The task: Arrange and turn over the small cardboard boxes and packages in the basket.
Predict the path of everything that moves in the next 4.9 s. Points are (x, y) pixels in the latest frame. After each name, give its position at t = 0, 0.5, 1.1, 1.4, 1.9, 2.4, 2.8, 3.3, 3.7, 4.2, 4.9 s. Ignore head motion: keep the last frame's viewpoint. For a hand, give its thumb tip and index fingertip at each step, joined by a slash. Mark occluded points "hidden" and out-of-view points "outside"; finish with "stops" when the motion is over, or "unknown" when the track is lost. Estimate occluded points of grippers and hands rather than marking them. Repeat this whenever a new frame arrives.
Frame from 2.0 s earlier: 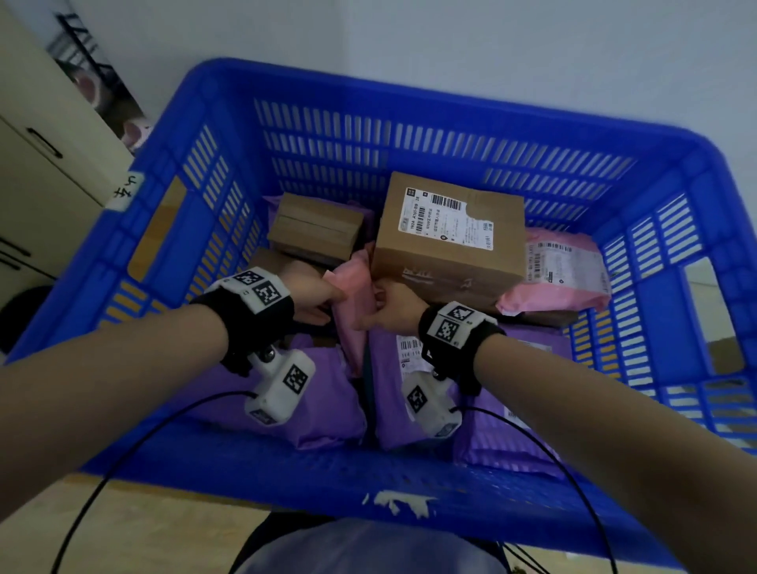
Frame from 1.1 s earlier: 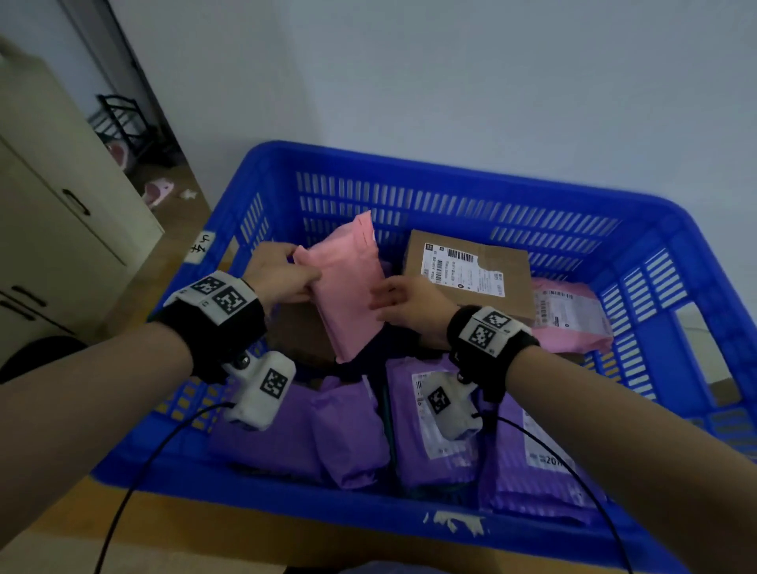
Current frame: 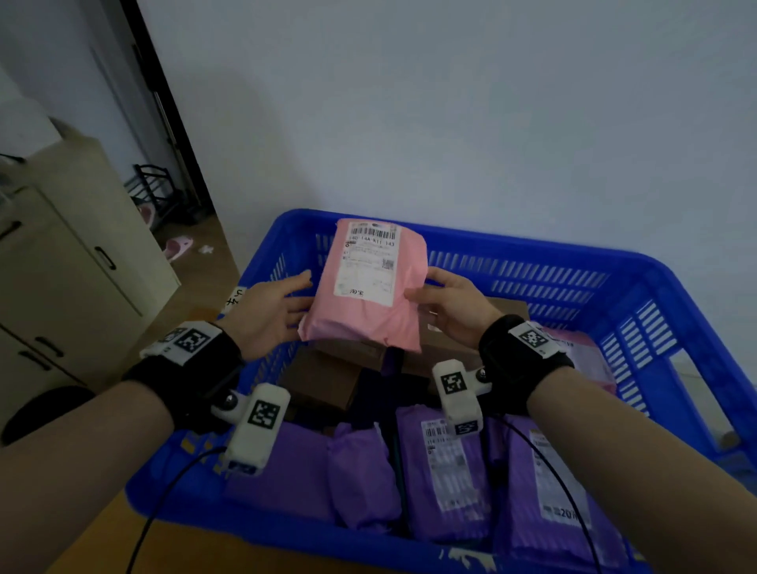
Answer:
pink mailer bag: (367, 284) (450, 343) (465, 463) (469, 465) (461, 489) stops
purple mailer with yellow-marked label: (362, 476) (362, 476) (362, 476) (362, 476) (362, 476) (402, 472) (417, 454) (444, 369) (433, 352) (465, 379) (505, 431)
left hand: (315, 278)/(327, 282) (414, 347)/(414, 328) (435, 444)/(431, 442) (440, 457)/(434, 451) (348, 395)/(346, 398) (344, 397)/(343, 402) (361, 397)/(369, 399) (399, 377)/(391, 369) (394, 342)/(395, 331) (420, 357)/(417, 329) (474, 416)/(483, 408)
right hand: (408, 295)/(401, 275) (483, 322)/(480, 298) (505, 458)/(490, 435) (505, 456)/(502, 446) (403, 475)/(371, 414) (375, 451)/(385, 427) (412, 426)/(418, 391) (478, 359)/(470, 334) (482, 369)/(476, 350) (516, 364)/(510, 355) (542, 416)/(539, 399)

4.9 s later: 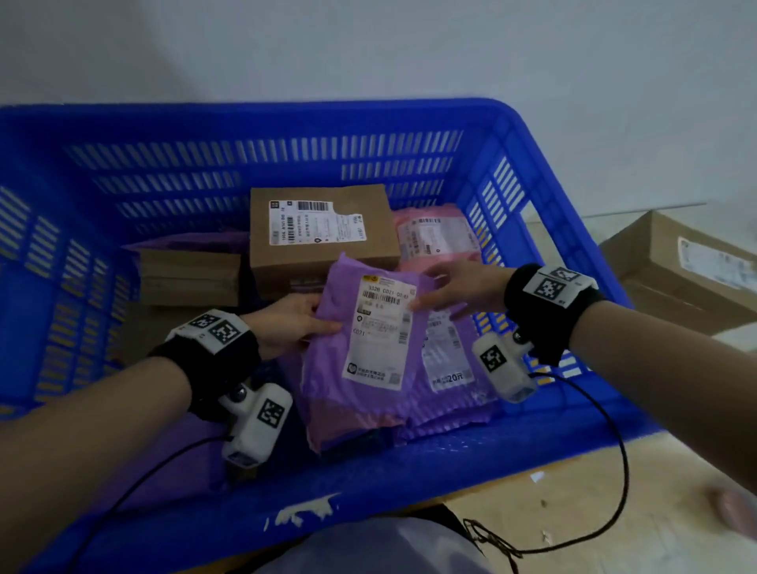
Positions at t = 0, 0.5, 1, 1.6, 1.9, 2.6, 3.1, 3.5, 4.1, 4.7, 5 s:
purple mailer with yellow-marked label: (373, 335) (443, 353) (441, 331) stops
small cardboard box: (154, 331) (154, 331) (154, 331) (154, 331) (156, 335) (174, 331) (154, 312) (111, 278) (110, 277) (166, 290) (170, 281)
left hand: (343, 328)/(352, 315) (413, 360)/(423, 353) (355, 329)/(359, 322) (151, 318)/(144, 321) (131, 332)/(128, 334) (163, 299)/(168, 323) (85, 263)/(124, 285) (20, 208)/(88, 233) (36, 204)/(87, 265) (146, 284)/(120, 293) (150, 262)/(125, 279)
right hand: (408, 307)/(408, 288) (443, 335)/(457, 321) (438, 282)/(451, 257) (218, 354)/(235, 327) (211, 346)/(233, 330) (226, 333)/(236, 330) (212, 289)/(221, 307) (173, 313)/(186, 294) (182, 279)/(199, 279) (226, 361)/(232, 297) (219, 363)/(226, 307)

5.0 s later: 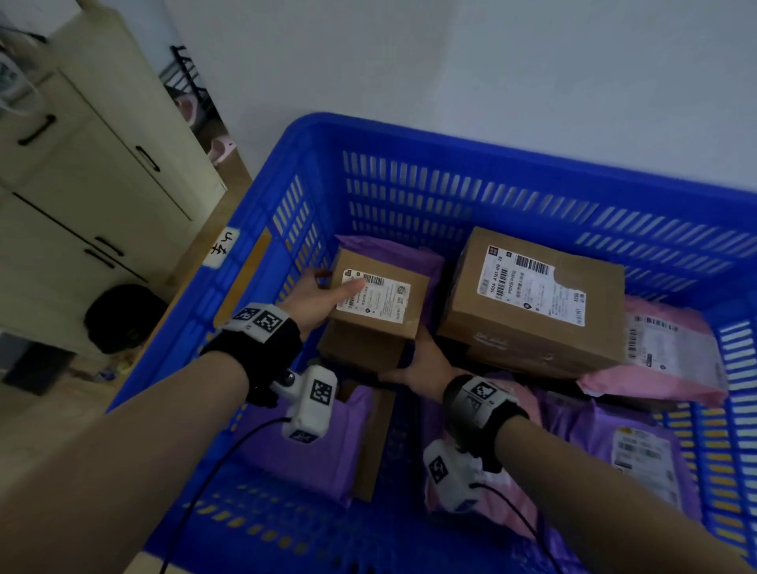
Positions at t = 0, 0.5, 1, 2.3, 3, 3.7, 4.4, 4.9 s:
small cardboard box: (378, 295) (385, 276) (370, 290) (378, 278) (369, 288) (343, 354) stops
purple mailer bag: (396, 253) (396, 253) (396, 253) (401, 249) (396, 243) (382, 256) (382, 289) (389, 287)
left hand: (369, 272)/(335, 270) (366, 261)/(356, 263) (348, 279)/(336, 276) (365, 246)/(369, 256) (360, 217)/(364, 217) (320, 195)/(327, 190) (338, 239)/(331, 190) (336, 238)/(335, 239)
right hand: (378, 377)/(399, 324) (402, 294)/(404, 302) (387, 301)/(393, 317) (385, 291)/(396, 262) (375, 277)/(421, 268) (450, 292)/(407, 290) (434, 294)/(435, 266) (452, 250)/(460, 250)

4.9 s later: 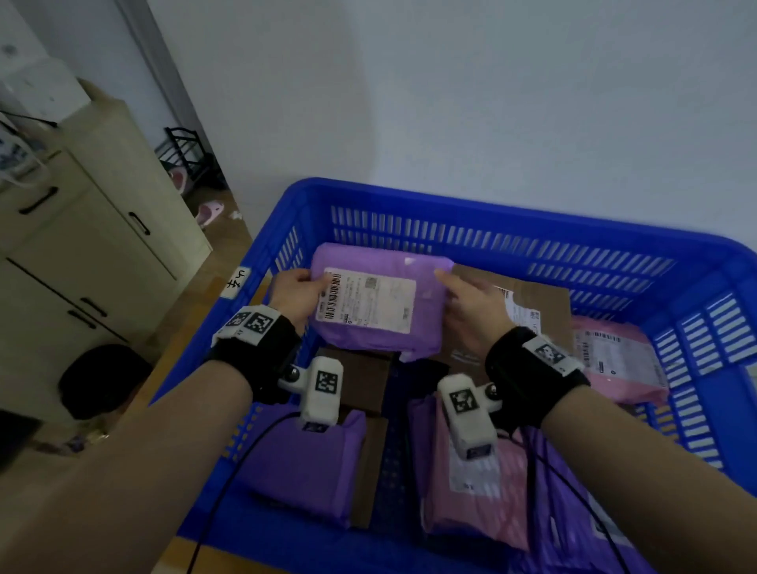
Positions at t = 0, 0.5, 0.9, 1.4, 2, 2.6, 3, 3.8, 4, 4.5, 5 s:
small taped cardboard box: (358, 379) (358, 379) (358, 379) (358, 379) (347, 380) (351, 370) (363, 350) (397, 290) (388, 301) (362, 318) (353, 371)
purple mailer bag: (378, 301) (360, 306) (367, 311) (363, 308) (361, 321) stops
left hand: (330, 275)/(328, 277) (315, 293)/(301, 286) (340, 323)/(322, 306) (340, 320)/(333, 312) (316, 377)/(309, 382) (329, 341)/(311, 367) (338, 292)/(329, 311) (333, 249)/(360, 271) (364, 281)/(354, 289) (320, 270)/(324, 292) (329, 343)/(324, 357)
right hand: (426, 279)/(433, 281) (388, 342)/(402, 314) (369, 345)/(397, 309) (369, 339)/(384, 306) (372, 412)/(369, 401) (388, 408)/(384, 394) (400, 390)/(398, 379) (448, 303)/(443, 289) (433, 312)/(437, 302) (392, 344)/(404, 315) (381, 378)/(380, 378)

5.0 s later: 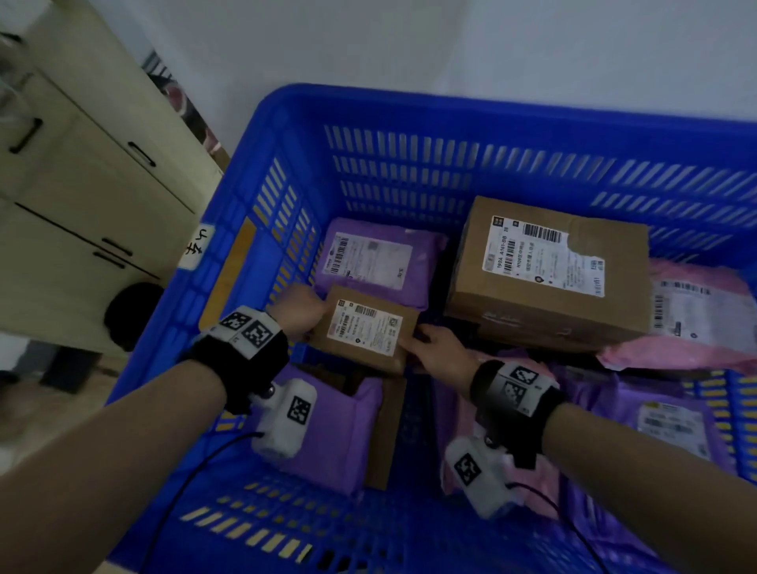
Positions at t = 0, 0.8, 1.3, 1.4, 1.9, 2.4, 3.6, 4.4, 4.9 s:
small taped cardboard box: (364, 330) (350, 334) stops
purple mailer bag: (325, 428) (325, 428) (318, 433) (320, 434) (360, 305) (369, 251) (369, 238) stops
left hand: (335, 302)/(328, 319) (324, 353)/(325, 344) (314, 394)/(318, 372) (316, 393)/(316, 374) (343, 245)/(316, 210) (296, 190)/(314, 241) (308, 247)/(313, 239) (332, 244)/(332, 222) (373, 369)/(372, 370)
right hand: (397, 337)/(396, 335) (364, 374)/(366, 371) (356, 426)/(364, 412) (361, 421)/(369, 406) (423, 310)/(440, 302) (432, 285)/(451, 299) (399, 265)/(412, 250) (380, 286)/(397, 255) (415, 391)/(408, 375)

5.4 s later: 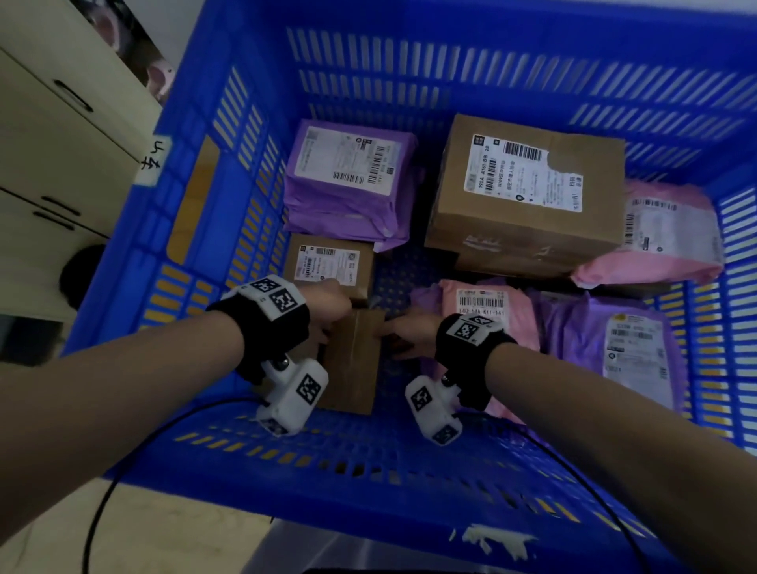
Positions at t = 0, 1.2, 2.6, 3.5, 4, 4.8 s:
long narrow cardboard box: (351, 361) (411, 253) (390, 319) (387, 302) (390, 292) (390, 292)
small plain cardboard box: (279, 368) (279, 368) (279, 368) (279, 368) (297, 353) (331, 308)
left hand: (349, 316)/(344, 312) (379, 254)/(392, 188) (359, 328)/(369, 319) (321, 294)/(329, 296) unknown
right hand: (370, 337)/(375, 332) (434, 254)/(415, 264) (395, 321)/(400, 314) (381, 294)/(383, 278) (317, 333)/(323, 316) (367, 242)/(368, 245)

